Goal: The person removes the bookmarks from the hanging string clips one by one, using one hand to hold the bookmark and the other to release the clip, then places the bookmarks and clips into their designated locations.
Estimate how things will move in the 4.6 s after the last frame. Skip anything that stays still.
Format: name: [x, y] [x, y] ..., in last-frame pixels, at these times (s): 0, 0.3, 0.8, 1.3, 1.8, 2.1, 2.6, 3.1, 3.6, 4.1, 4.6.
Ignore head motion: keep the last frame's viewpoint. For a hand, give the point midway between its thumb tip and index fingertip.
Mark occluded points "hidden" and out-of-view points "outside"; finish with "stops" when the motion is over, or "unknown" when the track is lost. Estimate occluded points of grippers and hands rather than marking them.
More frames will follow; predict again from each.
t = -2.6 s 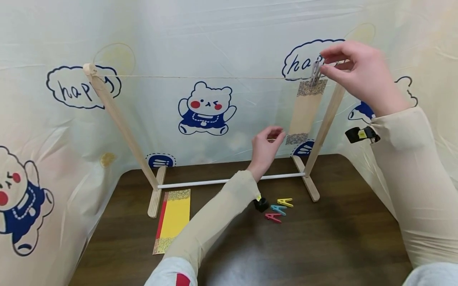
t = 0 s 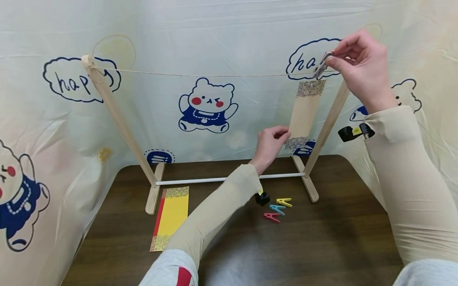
cream bookmark with patterned ends: [304, 114] [303, 117] [296, 119] [293, 122] [290, 129] [287, 131] [284, 138] [279, 143] [274, 152] [267, 158] [259, 162]
gray clothespin: [322, 67] [324, 65] [328, 68] [336, 75] [328, 93] [324, 100] [319, 108] [316, 117] [310, 126] [304, 137] [298, 148]
left hand: [286, 132] [284, 134] [278, 136] [275, 139] [272, 145] [269, 147] [267, 154] [261, 159] [256, 168] [249, 173] [242, 178]
right hand: [324, 54] [324, 53] [331, 58] [338, 67] [329, 85] [325, 93] [319, 102] [315, 112] [308, 122] [300, 134] [294, 144]

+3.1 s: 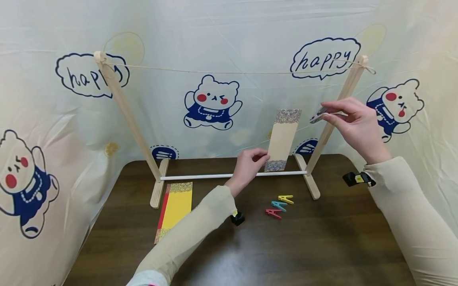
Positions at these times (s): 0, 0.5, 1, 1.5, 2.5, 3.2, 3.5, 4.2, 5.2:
cream bookmark with patterned ends: [282, 141] [277, 149] [270, 155] [262, 159] [247, 170] [241, 178] [239, 182] [232, 189] [212, 198]
gray clothespin: [319, 115] [313, 124] [307, 134] [301, 146] [292, 160] [286, 165] [284, 167] [279, 177] [270, 192]
left hand: [264, 156] [259, 164] [252, 169] [245, 174] [231, 186] [224, 194] [222, 197] [216, 205] [197, 214]
right hand: [318, 110] [311, 120] [303, 131] [297, 142] [287, 158] [281, 165] [279, 167] [274, 176] [265, 190]

